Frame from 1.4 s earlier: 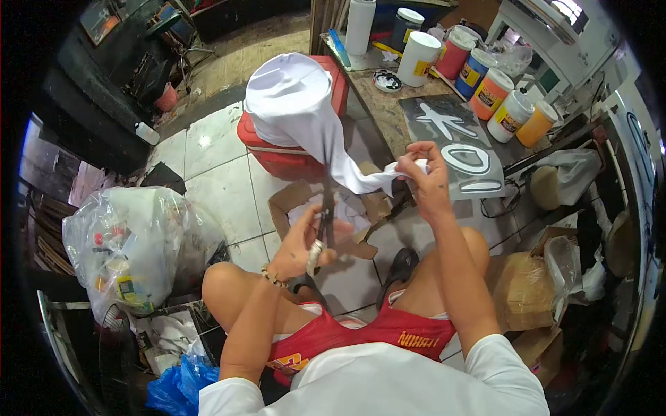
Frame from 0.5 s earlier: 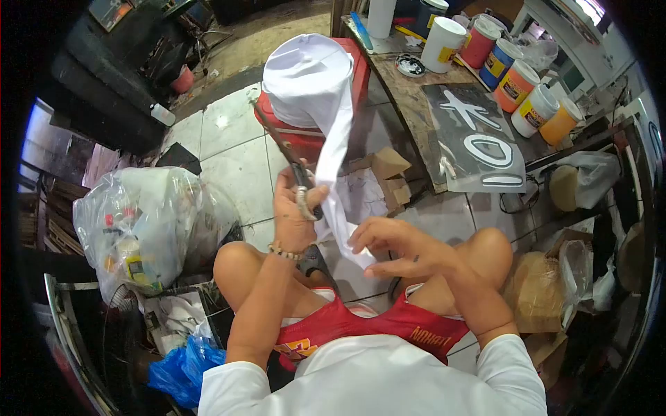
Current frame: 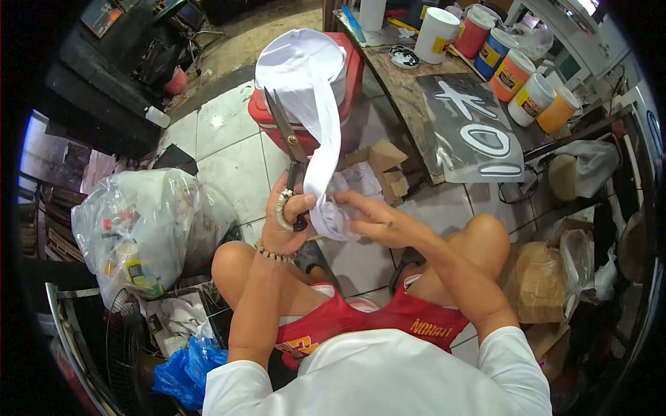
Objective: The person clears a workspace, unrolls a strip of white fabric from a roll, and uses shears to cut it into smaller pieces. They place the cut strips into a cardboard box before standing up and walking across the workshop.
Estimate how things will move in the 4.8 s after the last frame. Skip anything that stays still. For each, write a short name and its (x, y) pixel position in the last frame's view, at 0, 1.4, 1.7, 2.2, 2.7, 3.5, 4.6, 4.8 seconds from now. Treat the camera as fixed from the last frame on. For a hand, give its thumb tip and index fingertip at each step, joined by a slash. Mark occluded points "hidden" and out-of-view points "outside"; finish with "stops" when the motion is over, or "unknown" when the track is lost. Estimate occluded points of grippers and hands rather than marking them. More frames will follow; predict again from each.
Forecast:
large metal shears: (292, 151) (282, 162) (299, 154) (305, 163) (393, 219) (393, 210) (386, 198) (380, 201)
long white fabric strip: (322, 172) (313, 167) (321, 159) (343, 170) (376, 152) (361, 148) (366, 146) (361, 146)
left hand: (312, 197)/(313, 160) (310, 185)/(287, 156) (317, 191)/(300, 162) (325, 195)/(305, 164) (380, 272)/(398, 230) (392, 255)/(402, 210) (393, 257)/(396, 210) (381, 247)/(381, 204)
right hand: (349, 219)/(337, 193) (374, 202)/(383, 193) (375, 208)/(376, 193) (401, 172)/(402, 164) (427, 146)/(434, 140) (407, 162)/(413, 156) (401, 173)/(398, 168) (406, 176)/(403, 171)

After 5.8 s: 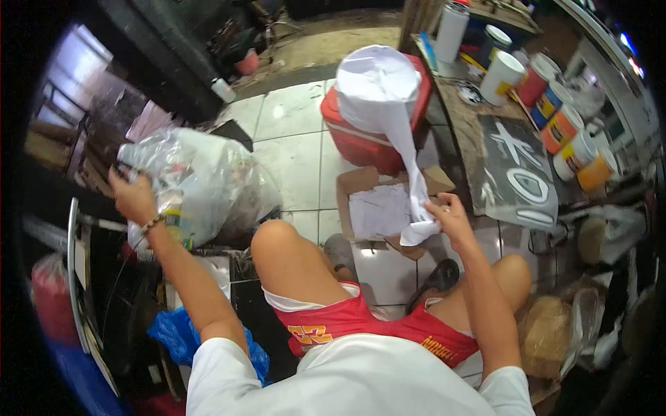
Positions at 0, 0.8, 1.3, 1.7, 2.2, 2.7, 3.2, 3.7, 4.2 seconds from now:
large metal shears: (122, 170) (399, 167) (355, 142) (384, 183) (440, 237) (442, 232) (446, 231) (441, 234) (440, 223)
long white fabric strip: (414, 177) (413, 188) (395, 189) (450, 179) (457, 180) (451, 187) (449, 180) (434, 176) (427, 171)
left hand: (138, 166)/(117, 161) (413, 192)/(397, 170) (383, 164)/(359, 142) (386, 212)/(381, 179) (422, 278)/(439, 242) (427, 271)/(445, 231) (420, 275)/(441, 240) (420, 277)/(447, 235) (420, 268)/(442, 229)
right hand: (428, 201)/(438, 193) (416, 227)/(410, 225) (419, 212)/(406, 207) (471, 199)/(460, 190) (492, 198)/(493, 194) (486, 210)/(482, 209) (481, 214)/(472, 210) (465, 221)/(451, 201) (460, 216)/(446, 199)

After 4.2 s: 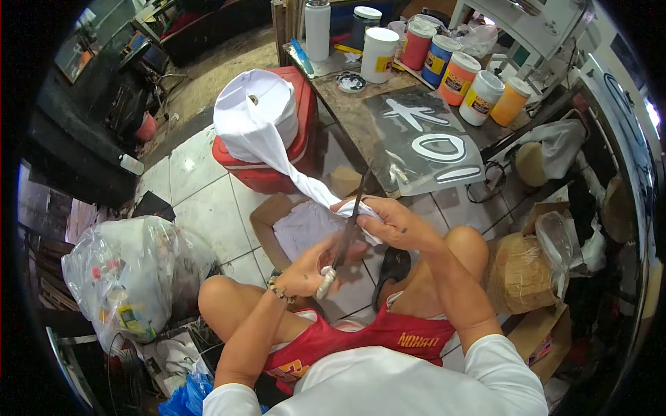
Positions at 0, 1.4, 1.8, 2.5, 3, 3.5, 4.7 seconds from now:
large metal shears: (349, 229) (349, 236) (338, 222) (335, 222) (339, 213) (336, 219) (285, 208)
long white fabric strip: (310, 187) (334, 163) (334, 177) (324, 176) (316, 165) (312, 173) (293, 168)
left hand: (346, 281)/(355, 233) (349, 285)/(352, 240) (341, 263)/(342, 217) (336, 268)/(338, 224) (331, 263)/(335, 224) (330, 268)/(337, 226) (305, 240)/(293, 196)
right hand: (361, 218)/(342, 205) (394, 171)/(398, 159) (389, 206)/(384, 181) (362, 197)/(360, 196) (362, 192)/(351, 184) (353, 196)/(333, 179) (323, 220)/(326, 214)

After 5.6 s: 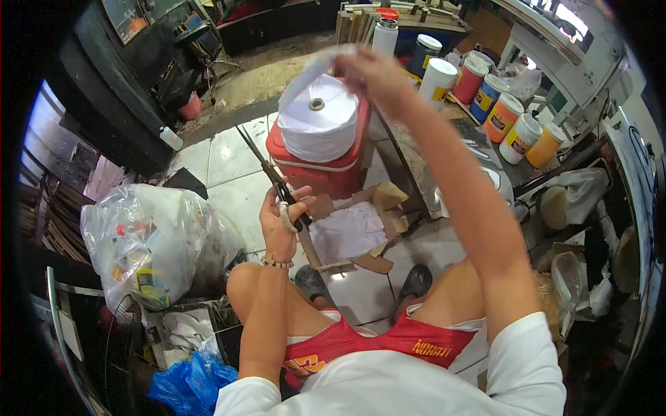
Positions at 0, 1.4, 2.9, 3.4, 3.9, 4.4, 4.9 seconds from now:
large metal shears: (274, 177) (293, 169) outside (280, 170) (254, 64) (292, 10) outside
long white fabric strip: (312, 71) (433, 240) (411, 219) (401, 280) (369, 243) (378, 187) (381, 166)
left hand: (303, 202)/(289, 177) (288, 141)/(310, 140) (488, 90)/outside (298, 165)/(295, 172) (277, 82)/(262, 71) (307, 34)/(293, 21) (315, 34)/(304, 3)

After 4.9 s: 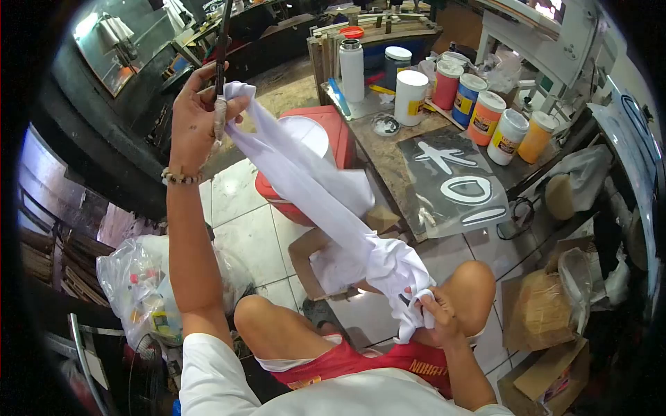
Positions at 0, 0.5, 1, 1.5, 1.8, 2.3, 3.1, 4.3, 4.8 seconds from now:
large metal shears: (221, 68) (207, 36) (221, 169) (213, 197) (218, 197) (290, 208) (349, 235) (374, 241) (374, 242)
long white fabric strip: (333, 213) (300, 169) (290, 159) (267, 115) (268, 143) (265, 144) (327, 166) (339, 156) (327, 151)
left hand: (246, 98)/(234, 67) (230, 35)/(217, 37) (245, 175)/(227, 168) (234, 200)/(222, 200) (240, 203)/(226, 201) (289, 253)/(308, 215) (346, 272)/(356, 230) (362, 282)/(377, 251) (361, 287)/(378, 252)
right hand: (423, 296)/(413, 292) (334, 212)/(333, 204) (291, 128)/(298, 134) (217, 37)/(219, 40) (272, 109)/(280, 101) (322, 118)/(330, 129) (382, 212)/(381, 213) (397, 209)/(399, 208) (397, 211)/(398, 208)

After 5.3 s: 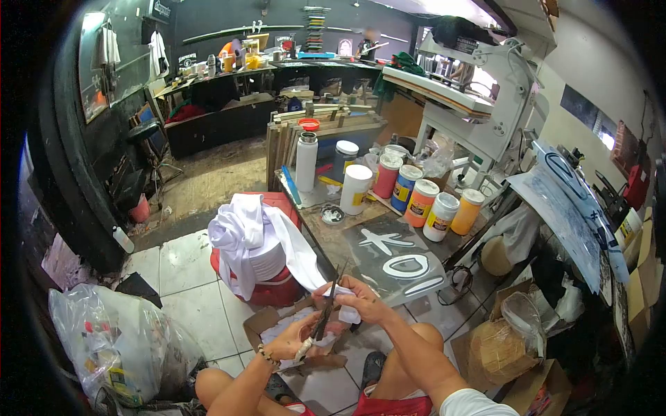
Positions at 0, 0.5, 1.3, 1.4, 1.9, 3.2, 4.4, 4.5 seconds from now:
large metal shears: (327, 310) (325, 313) (282, 291) (275, 285) (291, 298) (327, 308) (336, 314) (337, 313)
long white fabric strip: (291, 243) (292, 244) (293, 257) (293, 260) (297, 263) (311, 254) (318, 256) (312, 254)
left hand: (326, 349)/(332, 312) (323, 344)/(329, 316) (294, 319)/(290, 288) (288, 316)/(284, 287) (296, 327)/(296, 299) (321, 344)/(328, 306) (327, 350)/(338, 322) (327, 350)/(337, 322)
right hand: (338, 296)/(338, 294) (337, 296)/(327, 290) (309, 315)/(313, 307) (301, 317)/(306, 307) (335, 270)/(340, 263) (351, 303)/(351, 274) (362, 285)/(347, 276) (362, 284)/(345, 276)

